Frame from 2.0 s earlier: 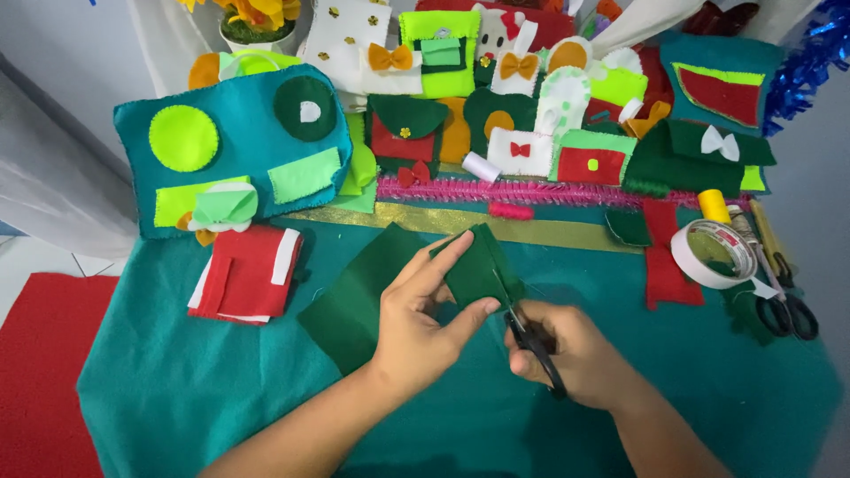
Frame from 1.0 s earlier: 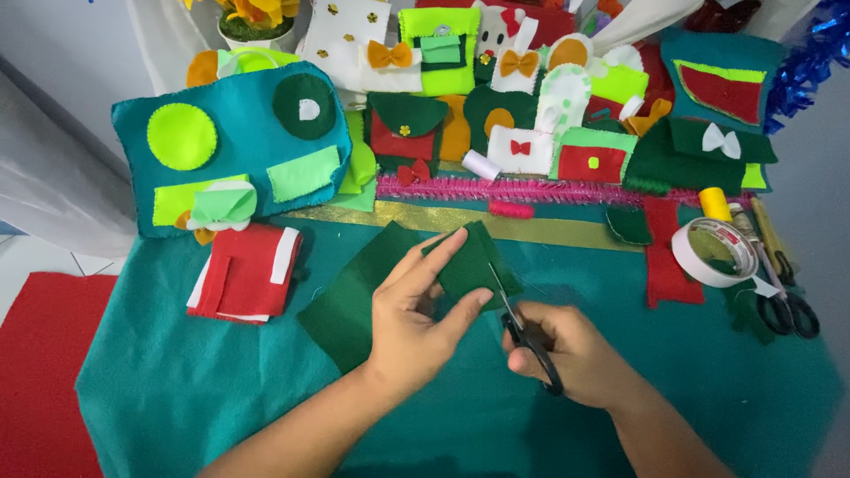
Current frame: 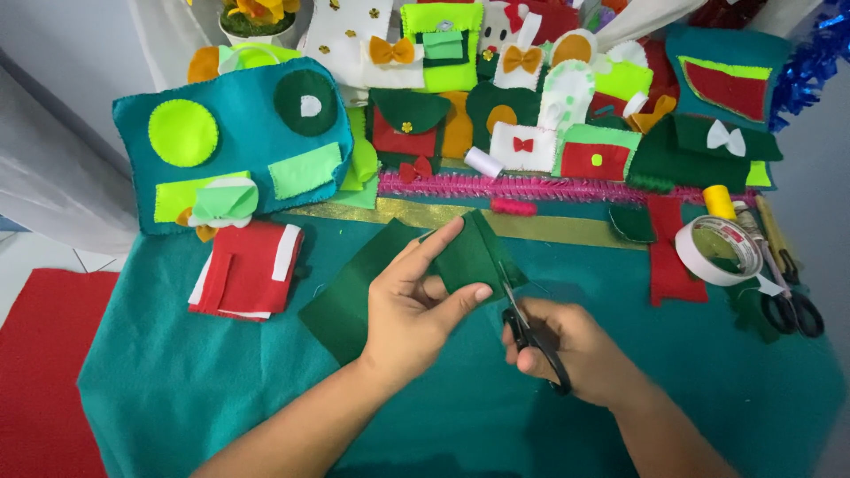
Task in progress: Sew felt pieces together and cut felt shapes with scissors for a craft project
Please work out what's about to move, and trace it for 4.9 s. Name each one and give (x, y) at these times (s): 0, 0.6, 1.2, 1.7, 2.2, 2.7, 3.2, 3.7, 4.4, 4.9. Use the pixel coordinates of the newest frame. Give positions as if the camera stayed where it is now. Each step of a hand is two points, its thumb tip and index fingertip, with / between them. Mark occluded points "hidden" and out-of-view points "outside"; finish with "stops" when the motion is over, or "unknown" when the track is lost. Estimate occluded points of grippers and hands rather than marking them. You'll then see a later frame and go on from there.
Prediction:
small dark green felt piece: (470, 256) (475, 266) (471, 261) (469, 260) (481, 271) (474, 267) (468, 278) (477, 289) (472, 299) (474, 299)
left hand: (487, 291)/(459, 221) (497, 298)/(469, 232) (492, 294)/(459, 224) (492, 292)/(457, 225) (498, 305)/(471, 235) (497, 300)/(466, 231) (479, 280)/(475, 286) (491, 293)/(490, 301) (477, 279)/(466, 305) (481, 280)/(469, 303)
right hand: (518, 357)/(506, 346) (510, 359)/(504, 352) (503, 355)/(508, 352) (501, 349)/(510, 352) (518, 346)/(504, 351) (502, 348)/(508, 349) (498, 354)/(508, 356) (522, 359)/(504, 358) (509, 363)/(496, 362) (493, 361)/(493, 354)

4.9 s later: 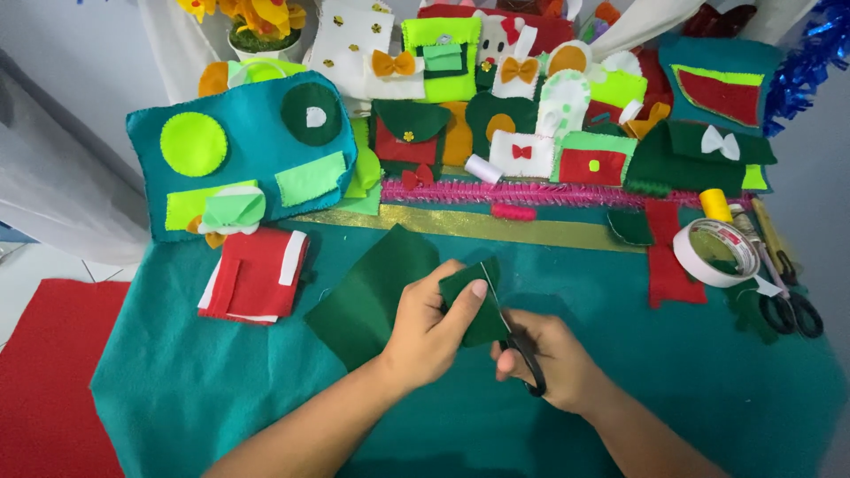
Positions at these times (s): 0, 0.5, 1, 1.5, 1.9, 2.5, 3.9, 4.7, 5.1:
black-handled scissors: (514, 340) (519, 339) (513, 335) (509, 332) (556, 296) (615, 267) (601, 253) stops
small dark green felt piece: (474, 300) (480, 306) (477, 307) (474, 306) (456, 278) (440, 261) (438, 257) (444, 251) (454, 263)
left hand: (481, 281)/(469, 304) (487, 291)/(482, 306) (488, 288)/(483, 306) (484, 283)/(470, 309) (457, 260)/(469, 263) (425, 239)/(446, 247) (433, 238)/(442, 232) (449, 253)/(458, 231) (466, 267)/(461, 247)
right hand: (494, 361)/(494, 355) (513, 352)/(495, 364) (496, 355)/(484, 345) (484, 351)/(492, 349) (530, 322)/(533, 315) (593, 303)/(639, 238) (519, 286)/(499, 263) (587, 255)/(586, 251) (543, 288)/(546, 292)

